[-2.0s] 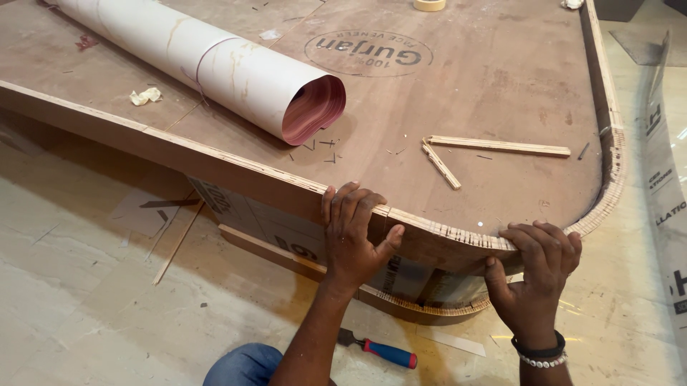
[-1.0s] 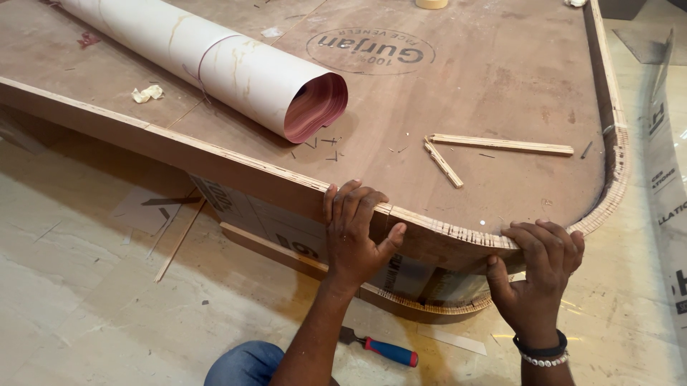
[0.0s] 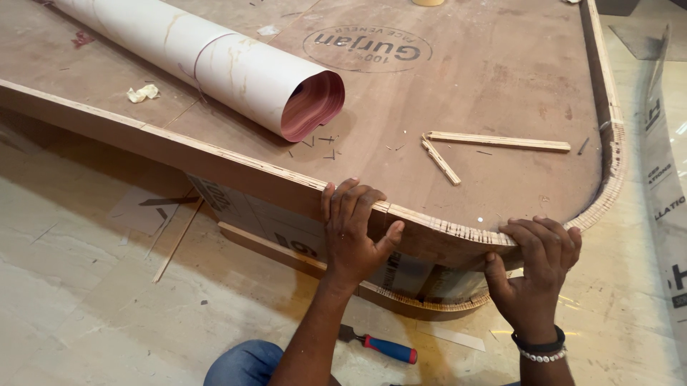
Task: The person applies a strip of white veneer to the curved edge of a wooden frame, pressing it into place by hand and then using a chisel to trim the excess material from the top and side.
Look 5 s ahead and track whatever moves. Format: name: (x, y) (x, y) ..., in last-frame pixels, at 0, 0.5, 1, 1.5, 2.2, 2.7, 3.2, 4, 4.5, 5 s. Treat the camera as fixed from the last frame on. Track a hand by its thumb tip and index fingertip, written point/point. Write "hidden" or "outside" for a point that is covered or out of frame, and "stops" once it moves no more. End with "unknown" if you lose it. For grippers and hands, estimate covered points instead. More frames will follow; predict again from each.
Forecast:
chisel with blue and red handle: (374, 343) (374, 343) (383, 359) outside (489, 377) (204, 314) (226, 306) (492, 355) (490, 348) (488, 336)
left hand: (401, 221)/(381, 197) (403, 241)/(383, 215) (399, 378)/(405, 355) outside outside outside outside (339, 331)/(320, 315) (403, 315)/(381, 300) (427, 334)/(409, 318)
right hand: (488, 252)/(503, 232) (522, 289)/(538, 265) outside outside (492, 333)/(498, 345) (199, 334)/(208, 330) (223, 323)/(226, 321) (487, 370)/(488, 368) (499, 359)/(495, 358) (504, 349)/(503, 344)

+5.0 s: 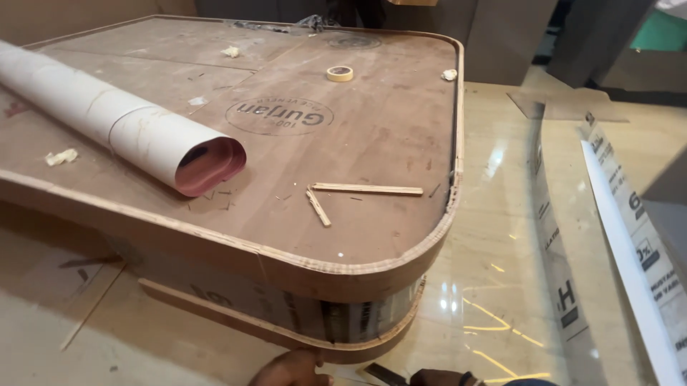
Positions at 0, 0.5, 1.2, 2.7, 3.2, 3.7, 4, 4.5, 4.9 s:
chisel with blue and red handle: (395, 379) (422, 362) (469, 304) (445, 310) (454, 310) (461, 309) (461, 312) (460, 311) (472, 335)
left hand: (329, 377)/(316, 365) (312, 374)/(308, 365) (462, 273)/(446, 245) (474, 257)/(447, 210) (478, 258)/(451, 211) (476, 258)/(453, 209) (478, 260)/(452, 211) (475, 253)/(452, 207) (468, 266)/(457, 215)
right hand: outside outside (442, 310)/(441, 317) (432, 322)/(430, 324) (432, 322)/(430, 323) (433, 322)/(434, 324) (432, 323)/(433, 325) (428, 332)/(435, 325) outside

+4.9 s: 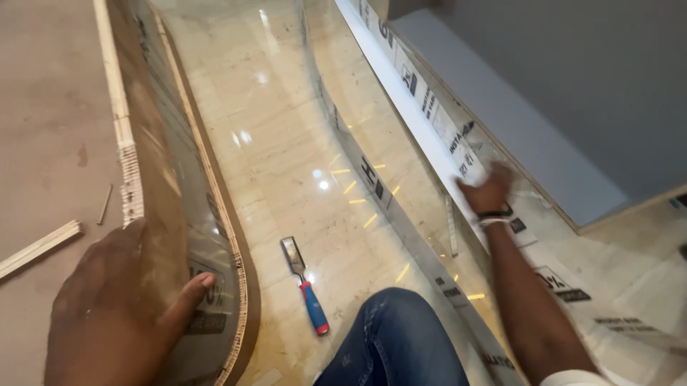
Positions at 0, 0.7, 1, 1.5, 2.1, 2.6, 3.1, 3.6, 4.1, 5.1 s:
wide white veneer strip with printed film: (456, 155) (370, 170) (357, 172) (352, 170) (342, 173) (334, 171) (324, 174) (326, 170) (326, 171) (320, 167)
narrow veneer strip with gray printed film: (381, 193) (358, 188) (358, 185) (353, 182) (344, 186) (338, 191) (329, 195) (330, 193) stops
left hand: (204, 278)/(137, 219) (194, 277)/(120, 231) (191, 278)/(116, 233) (194, 279)/(113, 231) (199, 277)/(119, 231) (199, 276)/(120, 231) (197, 274)/(119, 228) (199, 274)/(121, 230) (199, 273)/(119, 226) (191, 276)/(112, 229)
right hand: (452, 194)/(479, 176) (433, 291)/(424, 268) (435, 301)/(420, 277) (428, 302)/(414, 286) (424, 305)/(409, 291) (426, 313)/(412, 297) (437, 332)/(422, 315) (439, 331)/(423, 312) (438, 331)/(423, 312) (434, 327)/(424, 316)

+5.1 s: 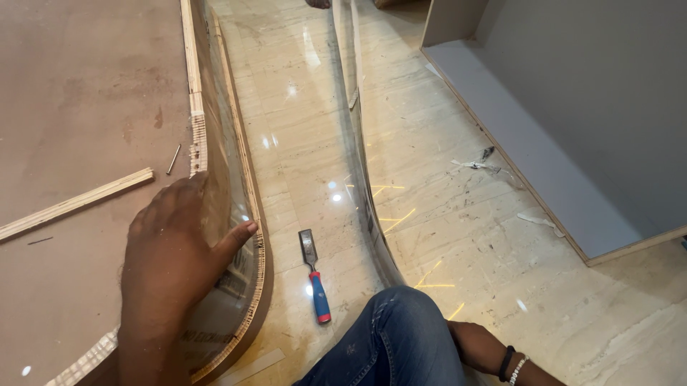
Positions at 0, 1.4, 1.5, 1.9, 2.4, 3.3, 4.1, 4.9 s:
chisel with blue and red handle: (315, 277) (315, 277) (315, 277) (315, 277) (315, 277) (315, 277) (313, 272) (318, 262)
wide white veneer strip with printed film: (363, 166) (407, 181) (409, 185) (435, 240) (483, 168) (517, 235) stops
narrow veneer strip with gray printed film: (360, 193) (422, 223) (421, 227) (406, 236) (477, 196) (472, 215) stops
left hand: (253, 226)/(200, 175) (244, 227)/(194, 174) (242, 228)/(188, 174) (238, 250)/(182, 190) (239, 267)/(180, 207) (292, 365)/(270, 342) (278, 337)/(268, 328) outside
right hand: (446, 340)/(437, 329) (501, 317)/(509, 288) (500, 320)/(510, 288) (478, 323)/(497, 291) (573, 292)/(579, 282) (311, 293)/(316, 272) (308, 297)/(307, 268) (313, 271)/(320, 255)

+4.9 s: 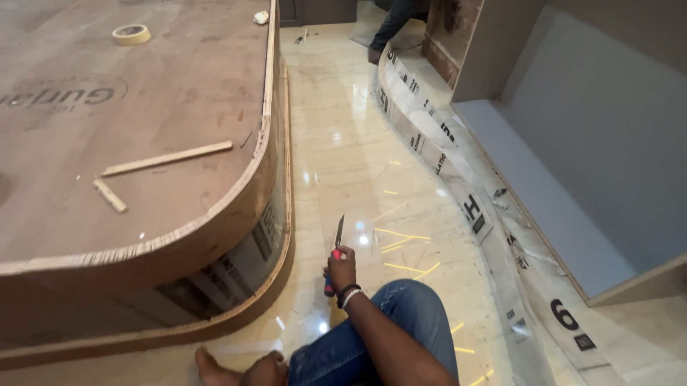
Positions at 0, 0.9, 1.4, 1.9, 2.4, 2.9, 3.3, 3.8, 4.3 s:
chisel with blue and red handle: (335, 255) (338, 287) (318, 310) (294, 329) (251, 346) (247, 332) (261, 318) (256, 322) (276, 317)
left hand: (271, 354)/(217, 352) (301, 352)/(292, 337) (270, 383)/(254, 367) (282, 364)/(287, 364) (240, 371)/(235, 356) (239, 353)/(230, 353) (251, 336)/(246, 330) (244, 342)/(238, 335) (266, 335)/(262, 327)
right hand: (330, 261)/(338, 249) (331, 292)/(332, 280) (315, 310)/(309, 310) (289, 326)/(286, 328) (268, 329)/(249, 340) (266, 317)/(241, 333) (281, 310)/(255, 321) (276, 310)/(251, 323) (291, 308)/(268, 318)

